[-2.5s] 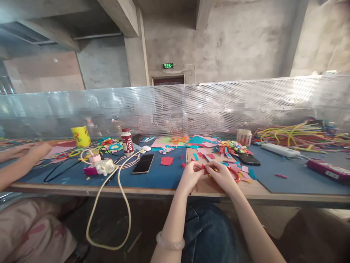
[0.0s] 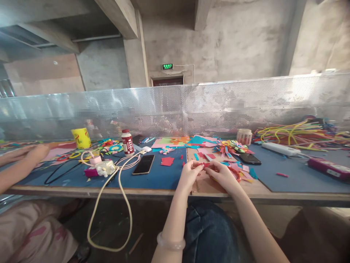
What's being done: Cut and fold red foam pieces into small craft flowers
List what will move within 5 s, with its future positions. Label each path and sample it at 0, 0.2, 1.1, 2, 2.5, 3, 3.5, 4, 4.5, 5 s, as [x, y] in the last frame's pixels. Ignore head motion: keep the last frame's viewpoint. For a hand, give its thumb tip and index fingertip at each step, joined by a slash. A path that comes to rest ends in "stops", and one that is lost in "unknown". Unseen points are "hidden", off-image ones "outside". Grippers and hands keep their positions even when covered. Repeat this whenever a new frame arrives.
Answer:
small folded red foam petal: [205, 165] [205, 165] [203, 165] [205, 167] [201, 164] [185, 167] [184, 170] [184, 170] [184, 170] [189, 166]
left hand: [204, 165]/[202, 165] [203, 165]/[203, 165] [201, 160]/[206, 167] [205, 164]/[208, 168] [202, 163]/[204, 167] [183, 164]/[184, 170] [184, 169]/[185, 174] [184, 170]/[186, 175] [183, 168]/[185, 174] [189, 164]/[190, 171]
right hand: [205, 168]/[205, 170] [205, 168]/[206, 171] [209, 168]/[206, 166] [209, 165]/[205, 164] [203, 163]/[202, 166] [186, 164]/[184, 170] [186, 170]/[184, 172] [186, 171]/[186, 175] [187, 171]/[185, 174] [192, 166]/[191, 170]

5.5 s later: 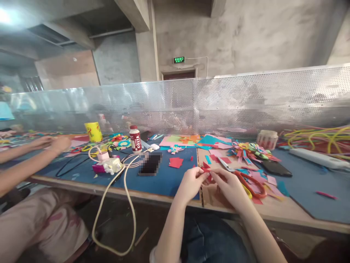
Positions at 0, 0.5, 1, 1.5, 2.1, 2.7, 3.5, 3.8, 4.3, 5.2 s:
right hand: [211, 172]/[207, 174] [213, 175]/[208, 177] [210, 176]/[206, 177] [212, 178]/[209, 182] [212, 176]/[207, 178] [212, 177]/[207, 178] [213, 177]/[207, 176] [214, 176]/[209, 178] [213, 176]/[210, 179] [215, 176]/[209, 176]

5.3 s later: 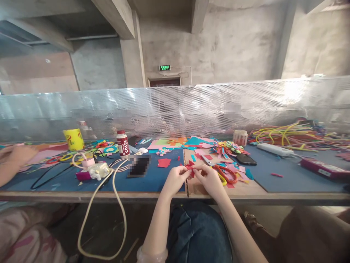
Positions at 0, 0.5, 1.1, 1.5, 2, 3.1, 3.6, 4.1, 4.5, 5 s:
small folded red foam petal: [190, 169] [190, 169] [188, 167] [191, 169] [191, 170] [193, 170] [192, 168] [191, 167] [187, 164] [180, 158]
left hand: [191, 170]/[192, 176] [191, 171]/[193, 177] [189, 168]/[191, 171] [191, 169]/[194, 173] [193, 172]/[195, 175] [195, 173]/[196, 176] [191, 167]/[195, 169] [188, 165]/[189, 165] [186, 163]/[186, 163] [171, 161]/[172, 162]
right hand: [196, 170]/[192, 171] [195, 172]/[192, 172] [193, 177]/[187, 167] [198, 168]/[193, 169] [195, 170]/[192, 172] [195, 169]/[193, 170] [194, 166]/[195, 172] [190, 164]/[190, 167] [188, 164]/[189, 169] [182, 156]/[183, 159]

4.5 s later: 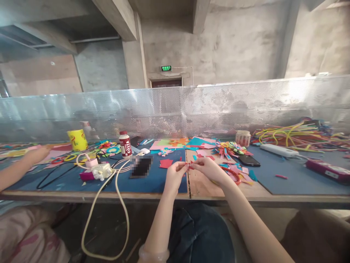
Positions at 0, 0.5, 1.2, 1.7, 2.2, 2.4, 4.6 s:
small folded red foam petal: [189, 165] [182, 159] [180, 163] [180, 163] [180, 163] [180, 163] hidden
flat red foam square: [165, 164] [165, 164] [165, 164] [165, 164] [167, 163] [168, 163] [198, 171]
left hand: [188, 164]/[188, 164] [173, 162]/[174, 163] [174, 166]/[175, 167] [168, 159]/[169, 157] [170, 167]/[168, 160] [167, 164]/[166, 156] [156, 157]/[171, 163]
right hand: [191, 165]/[191, 170] [184, 157]/[185, 160] [192, 170]/[190, 167] [192, 164]/[191, 167] [194, 163]/[193, 166] [196, 165]/[195, 168] [201, 166]/[197, 167]

